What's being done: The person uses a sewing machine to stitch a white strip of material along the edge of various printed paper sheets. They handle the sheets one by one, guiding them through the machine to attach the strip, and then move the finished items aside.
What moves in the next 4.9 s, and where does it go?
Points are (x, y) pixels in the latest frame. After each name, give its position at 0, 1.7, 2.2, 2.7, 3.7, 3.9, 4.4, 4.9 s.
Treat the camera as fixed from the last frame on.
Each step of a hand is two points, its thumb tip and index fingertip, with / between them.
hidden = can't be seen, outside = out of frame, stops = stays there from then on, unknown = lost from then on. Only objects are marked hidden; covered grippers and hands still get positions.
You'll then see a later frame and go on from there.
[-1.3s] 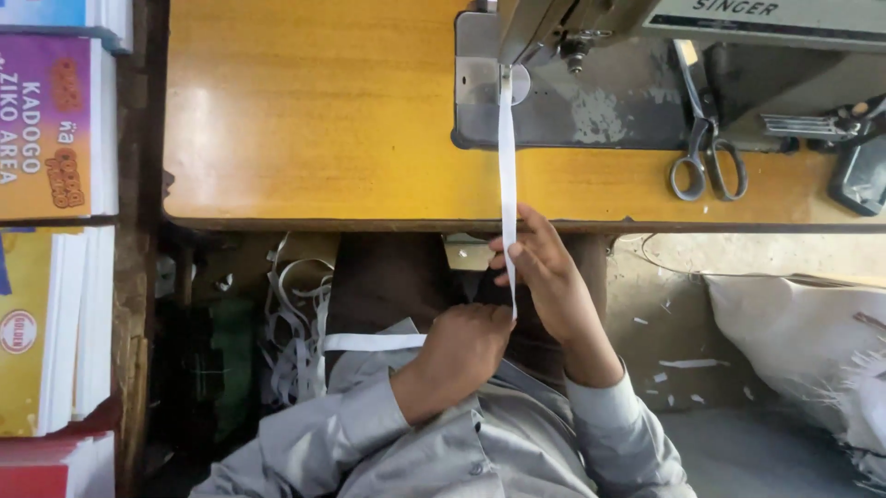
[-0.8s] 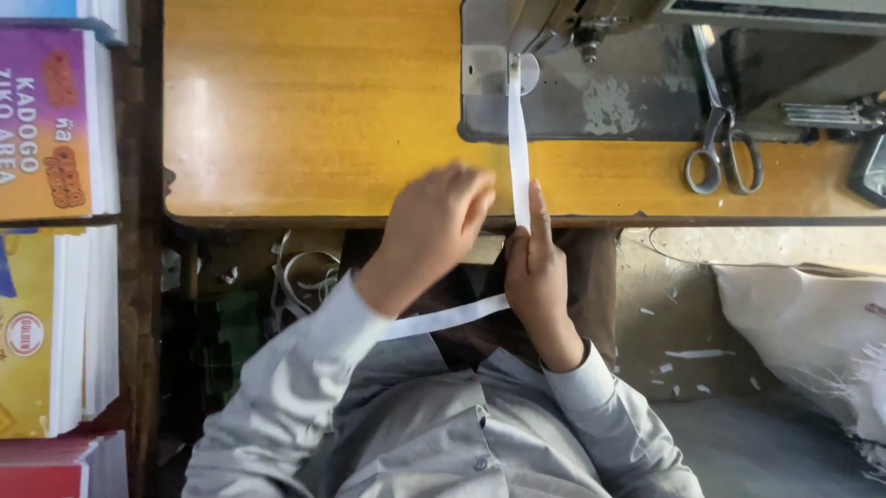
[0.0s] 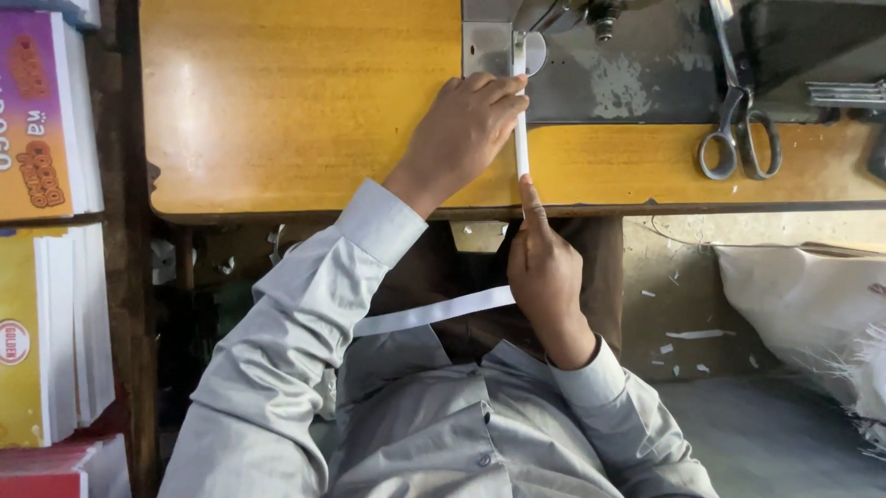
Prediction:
long white fabric strip: (523, 169) (531, 199) (535, 203) (534, 196) (543, 196) (540, 196) (538, 184) (539, 178)
right hand: (534, 234)/(528, 183) (534, 256)/(533, 210) (538, 257)/(535, 212) (523, 272)/(533, 219) (544, 259)/(544, 220) (537, 260)/(541, 217) (540, 249)/(537, 203) (541, 222)/(539, 177)

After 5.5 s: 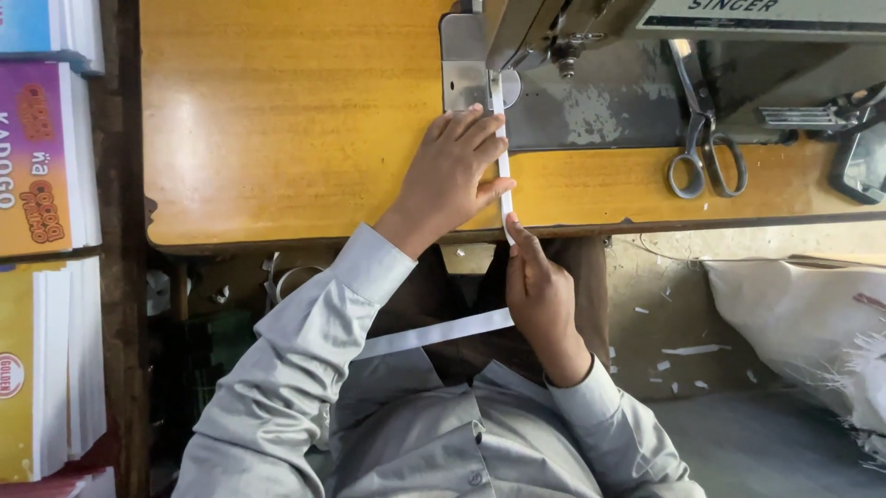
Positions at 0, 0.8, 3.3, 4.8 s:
long white fabric strip: (507, 210) (505, 213) (511, 214) (510, 229)
left hand: (519, 183)/(504, 147) (501, 166)/(496, 148) outside (512, 210)/(505, 176)
right hand: (512, 251)/(503, 216) (514, 258)/(510, 226) (517, 264)/(516, 232) (519, 282)/(512, 241)

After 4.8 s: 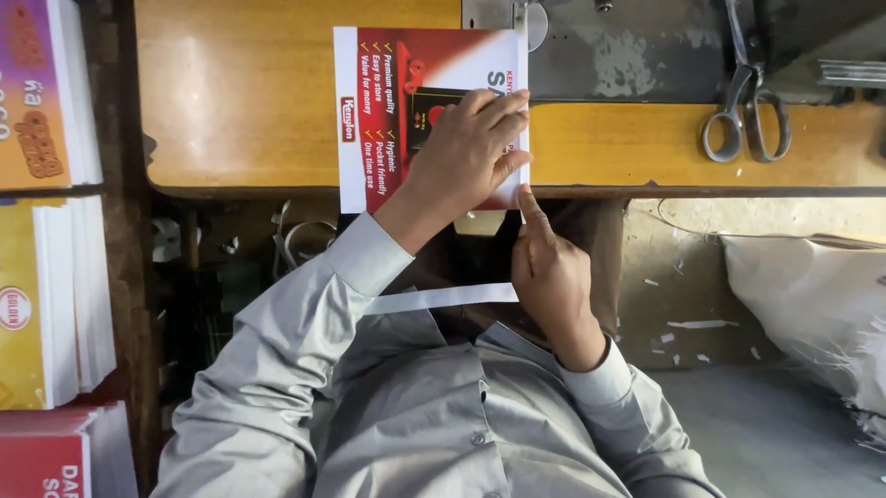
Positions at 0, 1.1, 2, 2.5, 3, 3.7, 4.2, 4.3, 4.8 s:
long white fabric strip: (525, 180) (518, 135) (519, 86) (532, 127) (521, 147) (522, 175) (526, 181) stops
red tomato sachet printed sheet: (429, 120) (425, 57) (415, 7) (419, 0) outside outside stops
left hand: (528, 159)/(524, 121) (488, 139)/(519, 135) (490, 54)/(513, 61) (506, 95)/(532, 75) (532, 103)/(516, 86) (498, 180)/(497, 149) outside outside outside
right hand: (530, 237)/(526, 192) (530, 180)/(513, 144) (528, 98)/(516, 71) (537, 140)/(526, 104) (524, 209)/(525, 164) (522, 241)/(526, 202) (524, 243)/(526, 202) (524, 244)/(527, 204) (521, 250)/(525, 208)

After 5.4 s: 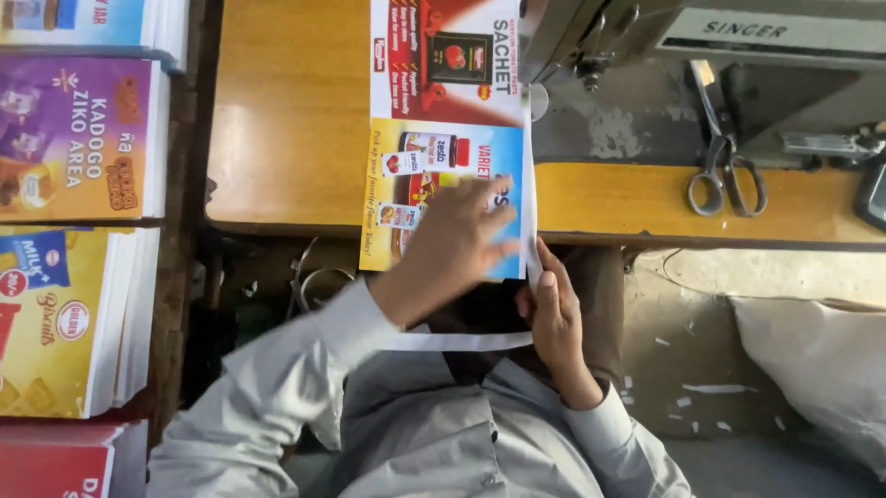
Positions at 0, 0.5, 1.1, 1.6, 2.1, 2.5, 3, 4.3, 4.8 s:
long white fabric strip: (533, 249) (533, 242) (531, 231) (526, 229) (524, 209) (525, 188) (525, 218) (522, 188) (522, 156)
blue and yellow Zesta printed sheet: (443, 198) (453, 207) (453, 205) (446, 203) (445, 172) (445, 141) (438, 136) (435, 90) (436, 57)
left hand: (520, 241)/(511, 209) (522, 204)/(524, 180) (521, 195)/(539, 159) (532, 208)/(528, 171) (531, 187)/(525, 152) (529, 165)/(522, 131) (533, 169)/(517, 153) (507, 178)/(516, 178) (512, 134)/(512, 132)
right hand: (550, 273)/(535, 240) (538, 270)/(537, 233) (531, 278)/(535, 239) (526, 277)/(523, 238) (526, 252)/(523, 213) (526, 229)/(523, 192) (525, 252)/(533, 216) (529, 209)/(520, 182) (528, 167)/(522, 141)

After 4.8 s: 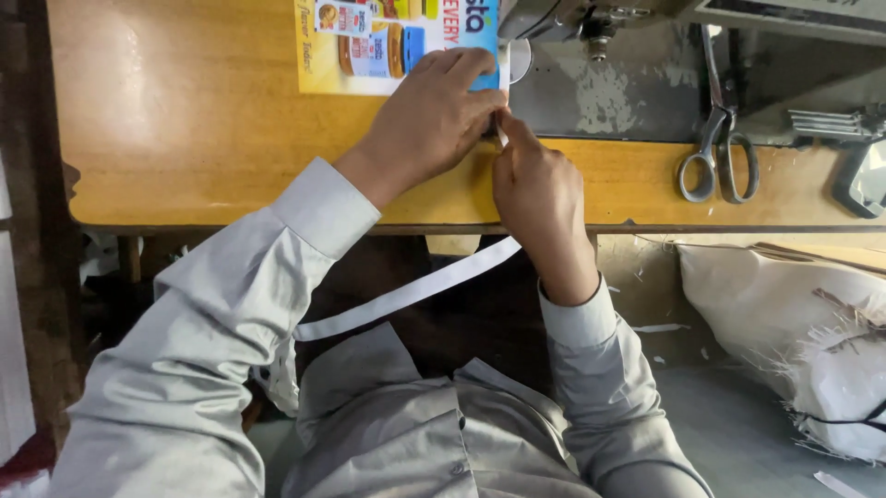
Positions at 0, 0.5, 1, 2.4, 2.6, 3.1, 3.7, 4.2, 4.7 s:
long white fabric strip: (503, 136) (493, 113) (499, 118) (503, 233) (503, 246) (501, 222) (501, 229) (502, 246) (507, 167)
blue and yellow Zesta printed sheet: (397, 21) outside (383, 10) (363, 21) stops
purple and orange Kadogo printed sheet: outside outside outside outside outside outside outside outside (400, 228)
left hand: (492, 108)/(492, 105) (485, 83)/(498, 78) (495, 102)/(511, 92) (522, 231)/(511, 179) (516, 236)/(514, 194) (447, 196)/(437, 182) outside (120, 146)/(123, 86) (515, 224)/(503, 209)
right hand: (510, 149)/(502, 113) (513, 119)/(500, 84) (517, 128)/(502, 99) (501, 282)/(506, 240) (509, 284)/(507, 244) (505, 287)/(505, 243) (503, 291)/(505, 251) (505, 301)/(508, 254) (516, 291)/(510, 255)

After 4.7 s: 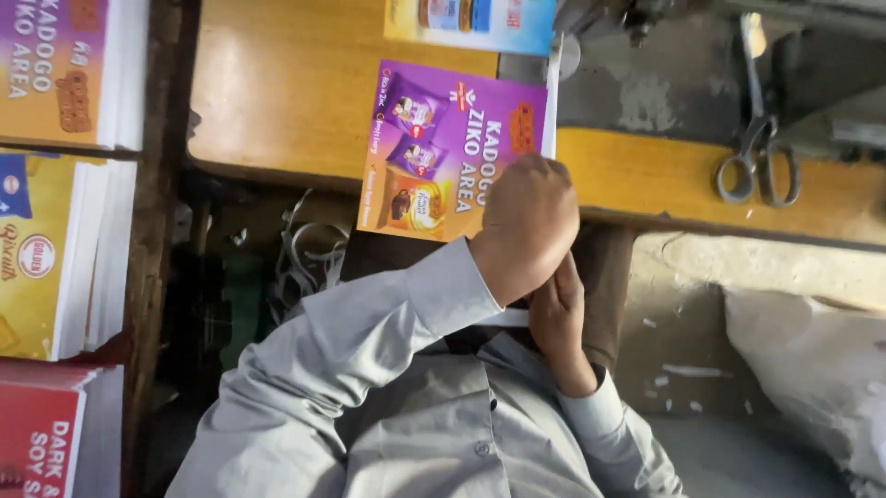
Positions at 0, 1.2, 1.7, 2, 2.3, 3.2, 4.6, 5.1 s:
long white fabric strip: (550, 138) (544, 216) (543, 209) (540, 203) (541, 192) (545, 146) (550, 90) (553, 146)
purple and orange Kadogo printed sheet: (454, 152) (461, 141) (463, 146) (460, 137) (461, 119) (462, 71) outside (462, 21)
left hand: (552, 193)/(542, 178) (541, 145)/(567, 107) (557, 171)/(545, 126) (555, 164)/(542, 123) (552, 146)/(533, 115) (539, 135)/(535, 134) (543, 65)/(542, 68) (542, 104)/(552, 94)
right hand: (548, 256)/(544, 222) (539, 262)/(552, 222) (533, 260)/(543, 222) (534, 256)/(541, 218) (537, 243)/(543, 205) (553, 186)/(547, 148) (558, 104)/(550, 73) (561, 166)/(554, 139)

